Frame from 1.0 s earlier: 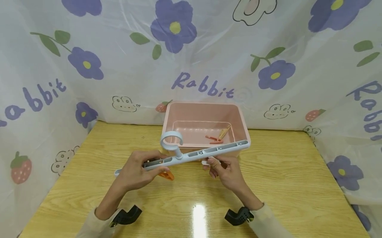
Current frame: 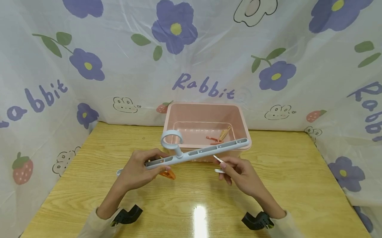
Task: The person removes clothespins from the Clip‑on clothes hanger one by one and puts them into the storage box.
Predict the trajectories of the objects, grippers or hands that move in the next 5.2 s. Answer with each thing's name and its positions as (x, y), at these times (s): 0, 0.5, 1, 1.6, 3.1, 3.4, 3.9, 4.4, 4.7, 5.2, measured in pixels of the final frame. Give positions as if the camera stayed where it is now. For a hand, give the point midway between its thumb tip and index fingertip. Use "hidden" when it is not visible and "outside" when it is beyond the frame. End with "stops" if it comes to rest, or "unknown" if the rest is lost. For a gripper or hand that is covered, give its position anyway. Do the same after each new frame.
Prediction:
light blue clip-on clothes hanger: (181, 157) (180, 158) (180, 158) (180, 160) (182, 162) (182, 162) (182, 161) (183, 160) (188, 161) (195, 163)
white clothespin: (220, 165) (226, 161) (234, 148) (241, 131) (230, 111) (210, 135) stops
orange clothespin: (169, 174) (168, 174) (167, 174) (167, 175) (168, 177) (167, 177) (167, 176) (169, 175) (172, 176) (178, 177)
left hand: (166, 163) (165, 163) (165, 164) (165, 165) (166, 167) (167, 167) (167, 166) (168, 166) (172, 166) (179, 166)
right hand: (212, 164) (218, 159) (228, 148) (235, 132) (219, 111) (220, 108) (222, 116) (222, 126) (221, 134) (215, 145)

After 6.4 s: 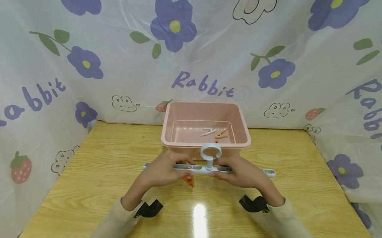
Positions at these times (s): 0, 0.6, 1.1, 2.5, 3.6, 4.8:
light blue clip-on clothes hanger: (209, 169) (222, 168) (231, 167) (240, 164) (241, 162) (244, 161)
pink clothespin: hidden hidden hidden (177, 164) (174, 163) (167, 138)
orange clothespin: hidden (185, 174) (192, 172) (201, 168) (203, 165) (205, 166)
orange clothespin: (189, 180) (199, 179) (207, 178) (215, 175) (216, 172) (219, 172)
left hand: (190, 170) (183, 163) (178, 159) (174, 161) (172, 161) (165, 141)
right hand: (205, 173) (216, 171) (227, 170) (237, 168) (238, 165) (240, 166)

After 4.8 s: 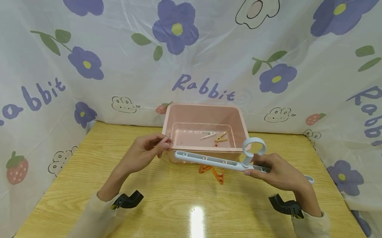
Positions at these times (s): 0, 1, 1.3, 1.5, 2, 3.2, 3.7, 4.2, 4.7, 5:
pink clothespin: (167, 141) (180, 119) (183, 116) (184, 113) (187, 108) (187, 140) stops
left hand: (165, 144) (180, 122) (184, 118) (184, 116) (184, 111) (181, 115) (180, 125) (178, 133) (181, 143) (186, 152)

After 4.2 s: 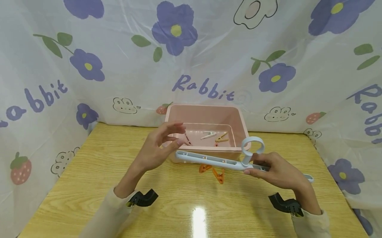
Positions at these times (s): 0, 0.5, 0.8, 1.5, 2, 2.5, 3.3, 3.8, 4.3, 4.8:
orange clothespin: (205, 168) (203, 168) (203, 169) (204, 168) (203, 167) (201, 165) (192, 164) (193, 162) (192, 161) (183, 158)
left hand: (178, 133) (181, 143) (186, 151) (198, 163) (201, 166) (198, 165) (192, 160) (192, 158) (189, 158) (184, 155)

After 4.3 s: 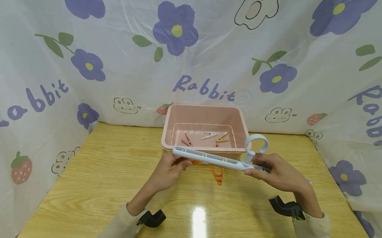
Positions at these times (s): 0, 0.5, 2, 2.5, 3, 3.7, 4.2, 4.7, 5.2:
orange clothespin: (192, 162) (183, 158) (184, 127) (188, 118) (189, 112) (207, 143) stops
left hand: (189, 159) (184, 156) (182, 129) (186, 119) (187, 114) (186, 113) (186, 119) (184, 125) (183, 131)

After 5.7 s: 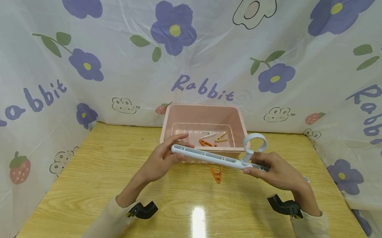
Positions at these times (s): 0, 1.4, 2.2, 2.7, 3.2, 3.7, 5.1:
light blue clip-on clothes hanger: (244, 164) (238, 165) (236, 165) (236, 165) (236, 166) (237, 166) (241, 162)
orange clothespin: (217, 175) (211, 174) (208, 170) (204, 166) (203, 165) (202, 165) (188, 162)
left hand: (182, 144) (205, 166) (212, 171) (207, 169) (206, 166) (204, 169) (190, 165)
right hand: (239, 168) (234, 169) (233, 169) (232, 169) (231, 169) (231, 170) (237, 167)

